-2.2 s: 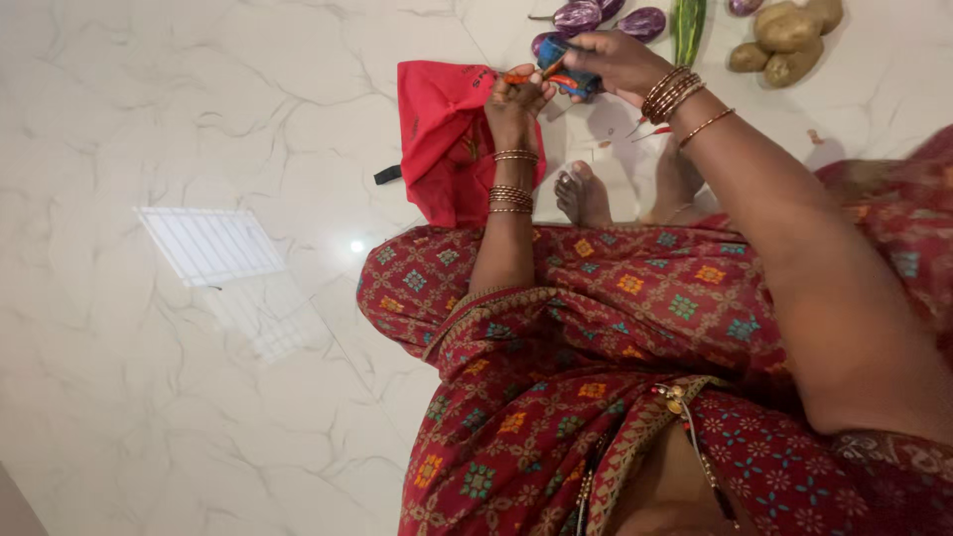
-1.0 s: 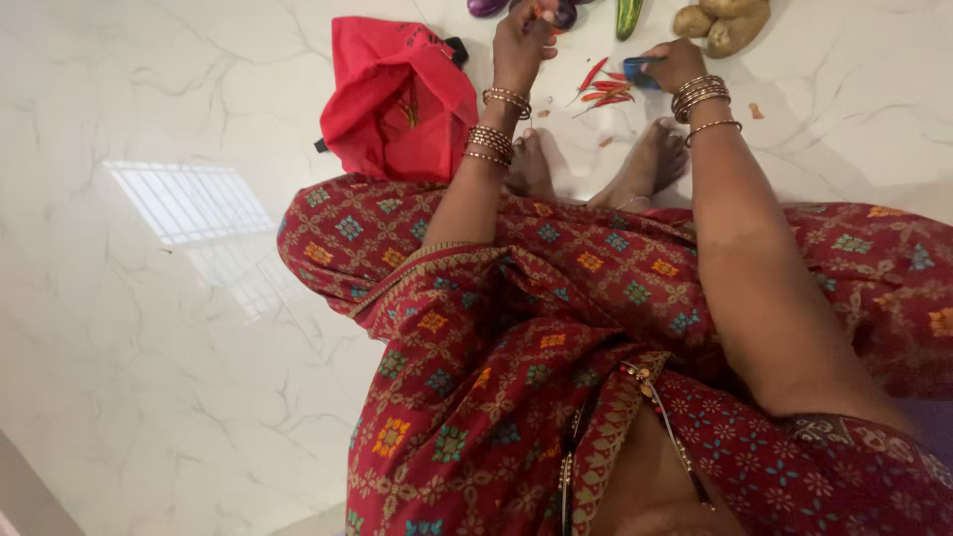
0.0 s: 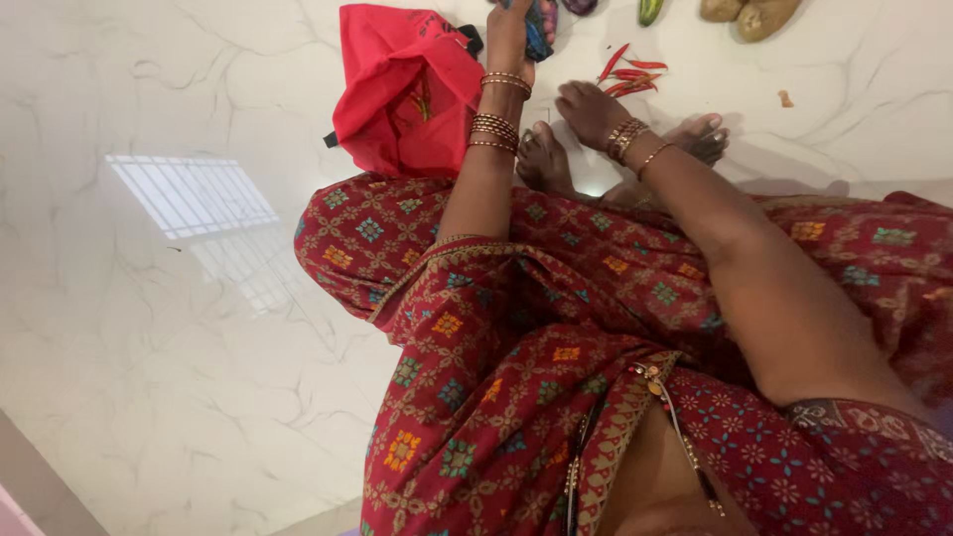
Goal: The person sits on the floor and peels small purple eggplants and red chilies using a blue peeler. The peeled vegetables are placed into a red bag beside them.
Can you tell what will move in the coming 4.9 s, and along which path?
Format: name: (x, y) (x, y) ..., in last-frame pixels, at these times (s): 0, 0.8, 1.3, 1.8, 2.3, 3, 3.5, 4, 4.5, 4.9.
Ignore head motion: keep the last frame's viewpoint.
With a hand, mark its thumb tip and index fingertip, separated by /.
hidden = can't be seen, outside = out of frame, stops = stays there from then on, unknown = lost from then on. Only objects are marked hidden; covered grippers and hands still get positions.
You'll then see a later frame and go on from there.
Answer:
blue folded cloth: (535, 36) (539, 19) (539, 20) (534, 19) (540, 17) (545, 28) (563, 19) (564, 14) outside outside
left hand: outside/(538, 3) outside outside outside outside outside outside outside outside outside
right hand: (573, 120)/(563, 102) (733, 91)/(743, 87) (675, 89)/(653, 91) (670, 112)/(675, 112) (781, 50)/(789, 46) outside unknown

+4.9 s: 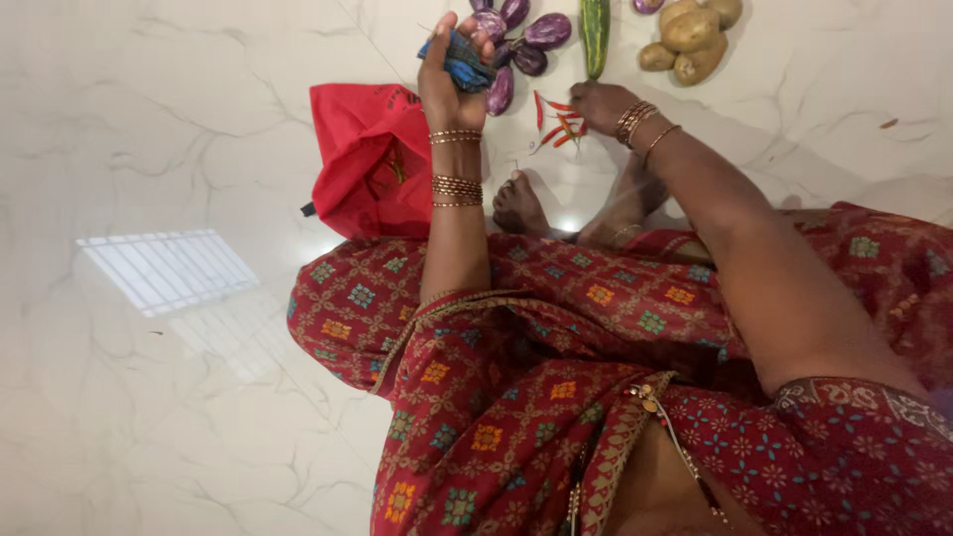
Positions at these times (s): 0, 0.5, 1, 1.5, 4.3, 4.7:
blue folded cloth: (462, 64) (458, 57) (452, 54) (452, 54) (478, 59) (551, 84)
left hand: (439, 30)/(452, 14) (436, 23)/(453, 22) (429, 22)/(441, 21) (426, 21)/(444, 23) (459, 21)/(472, 11) (526, 49)/(544, 42)
right hand: (585, 114)/(582, 112) (662, 121)/(665, 120) (511, 173)/(516, 156) (544, 151)/(535, 150) unknown

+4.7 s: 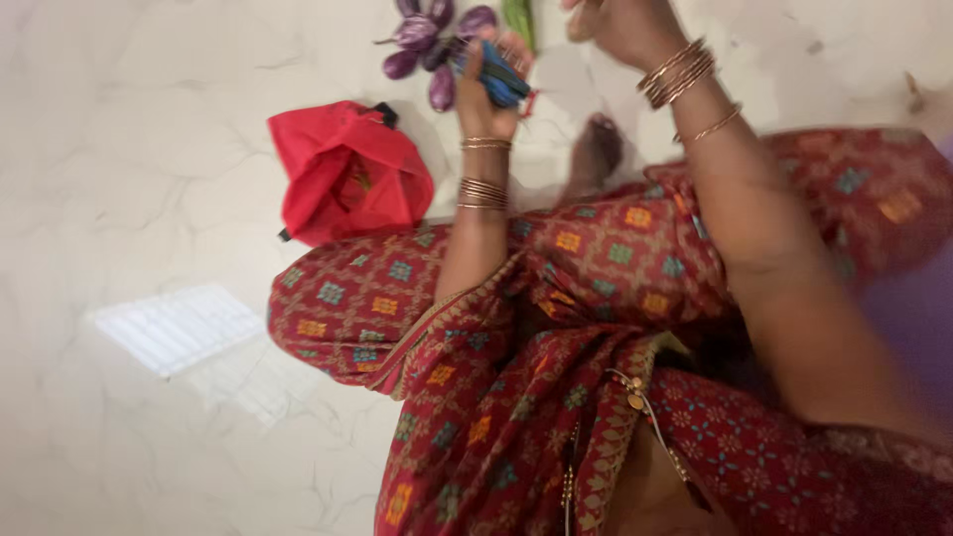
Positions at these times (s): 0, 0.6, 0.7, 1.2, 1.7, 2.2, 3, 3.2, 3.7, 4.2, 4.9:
blue folded cloth: (499, 74) (506, 22) (516, 12) (503, 44) (503, 49) (510, 67) (523, 62) (522, 50) (526, 47) (529, 43) (552, 34)
red chili: hidden (490, 56) (488, 62) (490, 81) (491, 87) (489, 77) (486, 61) (488, 54) (489, 51) (487, 50) (489, 85)
left hand: (467, 44)/(485, 34) (466, 37)/(482, 21) (469, 37)/(482, 24) (485, 35)/(489, 24) (487, 30)/(488, 19) (492, 31)/(489, 17) (472, 28)/(471, 18) (478, 29)/(474, 22) (495, 31)/(492, 25) (485, 32)/(483, 26) (482, 83)/(481, 80)
right hand: (566, 17)/(559, 16) (516, 34)/(513, 19) (523, 22)/(520, 13) (495, 58)/(489, 48) (493, 62)/(485, 46) (494, 70)/(493, 62) (508, 63)/(509, 57) (508, 54)/(504, 41) (505, 48)/(506, 31) (510, 41)/(515, 30) (535, 28)/(540, 20)

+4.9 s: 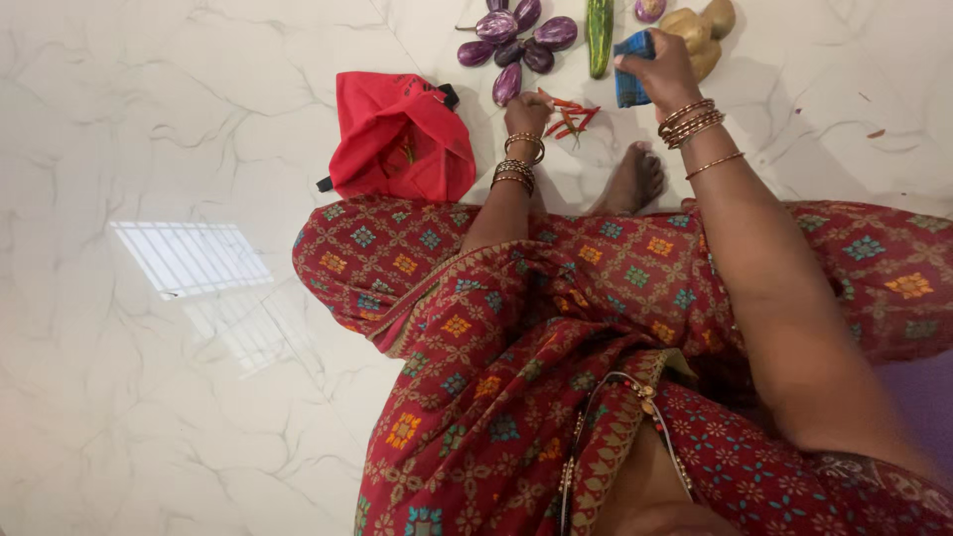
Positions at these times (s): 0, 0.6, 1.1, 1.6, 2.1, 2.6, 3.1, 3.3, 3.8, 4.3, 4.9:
blue folded cloth: (633, 70) (647, 79) (633, 84) (632, 83) (640, 84) (610, 111) (608, 105) (602, 104) (588, 112) (604, 107) (585, 93)
red chili: hidden hidden hidden hidden (397, 102) (596, 94) (592, 85) (576, 83) (553, 95) (558, 83) (563, 88)
left hand: (548, 102)/(548, 99) (410, 108)/(406, 114) (424, 156)/(420, 157) (410, 141)/(407, 143) (392, 104)/(392, 108) (583, 110)/(578, 102) (586, 120)/(583, 119) (577, 119)/(576, 115) (573, 112)/(577, 108) (575, 108)/(574, 107) (570, 119)/(553, 116)
right hand: (619, 61)/(625, 55) (632, 72)/(636, 64) (617, 77)/(621, 71) (617, 76)/(622, 70) (624, 75)/(626, 68) (626, 81)/(604, 74) (590, 92)/(595, 67) (587, 93)/(589, 70) (570, 98)/(570, 77) (596, 87)/(602, 61) (584, 96)/(585, 74)

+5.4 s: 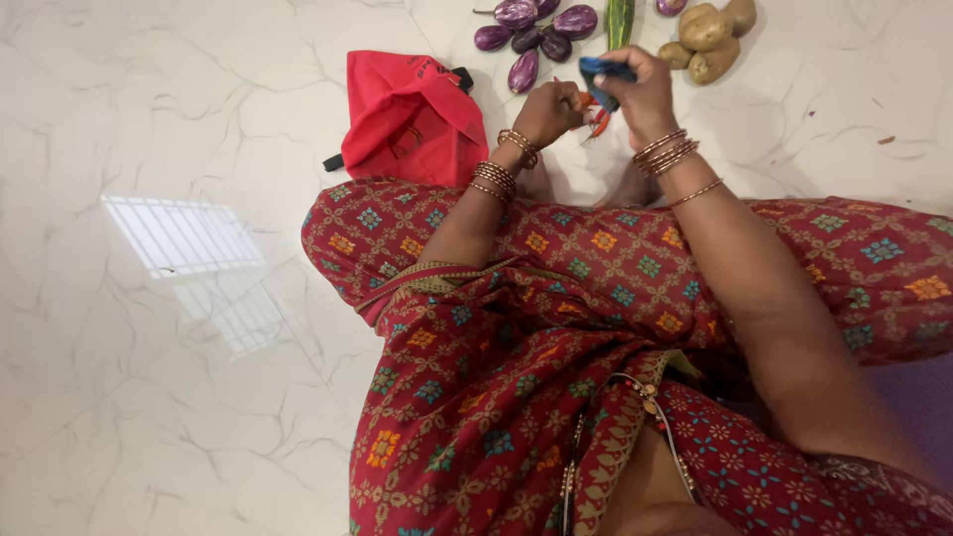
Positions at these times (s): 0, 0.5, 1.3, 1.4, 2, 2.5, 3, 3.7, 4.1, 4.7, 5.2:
blue folded cloth: (605, 80) (595, 80) (648, 44) (627, 56) (611, 74) (648, 52) (621, 68) (603, 77) (609, 74) (605, 73) (620, 66)
red chili: (585, 100) (586, 86) (587, 63) (587, 62) (589, 74) (586, 81) hidden hidden hidden hidden hidden
yellow-green chili: hidden hidden hidden hidden hidden hidden (571, 94) (585, 92) (588, 83) (590, 85) (596, 80)
left hand: (587, 119)/(569, 114) (578, 112)/(578, 106) (575, 80)/(577, 91) (574, 77)/(577, 92) (579, 90)/(570, 93) (573, 101)/(568, 99) (572, 103)/(576, 55) (579, 97)/(574, 98) (577, 97)/(574, 98) (574, 97)/(574, 100) (583, 89)/(580, 101)
right hand: (597, 82)/(598, 65) (587, 94)/(602, 51) (635, 52)/(647, 32) (618, 63)/(622, 41) (595, 75)/(593, 68) (628, 46)/(627, 44) (611, 70)/(611, 58) (593, 78)/(591, 75) (596, 73)/(595, 71) (600, 66)/(598, 61) (610, 54)/(608, 53)

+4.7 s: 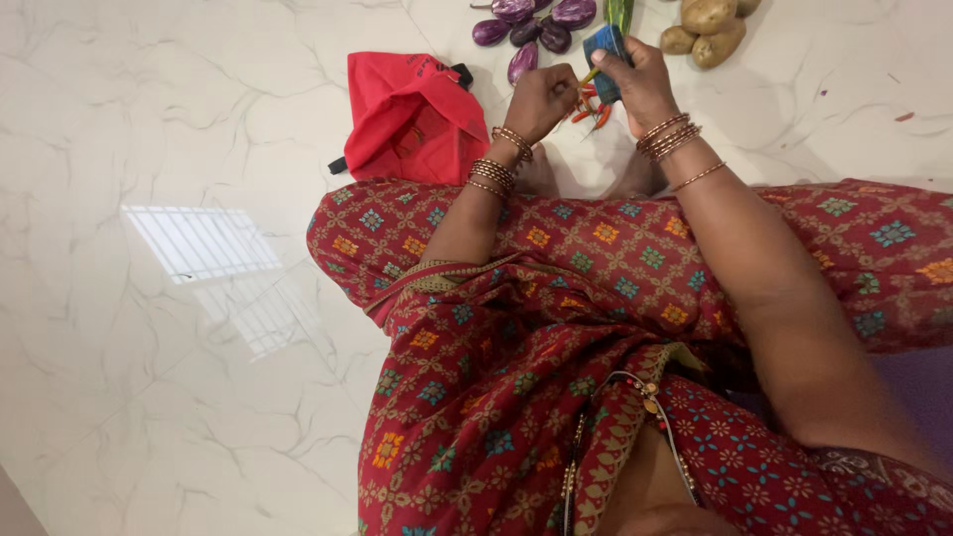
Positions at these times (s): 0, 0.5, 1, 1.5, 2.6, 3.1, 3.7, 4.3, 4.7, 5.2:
blue folded cloth: (605, 61) (619, 53) (610, 54) (614, 54) (615, 49) (617, 48) (625, 41) (619, 49) (624, 45) (639, 39)
yellow-green chili: (590, 74) (596, 69) (586, 66) (583, 63) (580, 62) (580, 62) (581, 61) (581, 62) (583, 62) (566, 56)
left hand: (573, 88)/(573, 90) (583, 79)/(581, 91) (577, 78)/(573, 81) (577, 78)/(569, 82) (574, 77)/(564, 81) (574, 75)/(564, 81) (574, 76)/(565, 81) (572, 71)/(567, 80) (571, 68)/(565, 82) (556, 60)/(549, 73)
right hand: (598, 54)/(596, 49) (608, 41)/(606, 40) (597, 54)/(598, 49) (596, 55)/(599, 46) (596, 52)/(601, 43) (597, 51)/(602, 41) (602, 45)/(609, 36) (598, 51)/(604, 43) (600, 49)/(608, 41) (632, 24)/(632, 25)

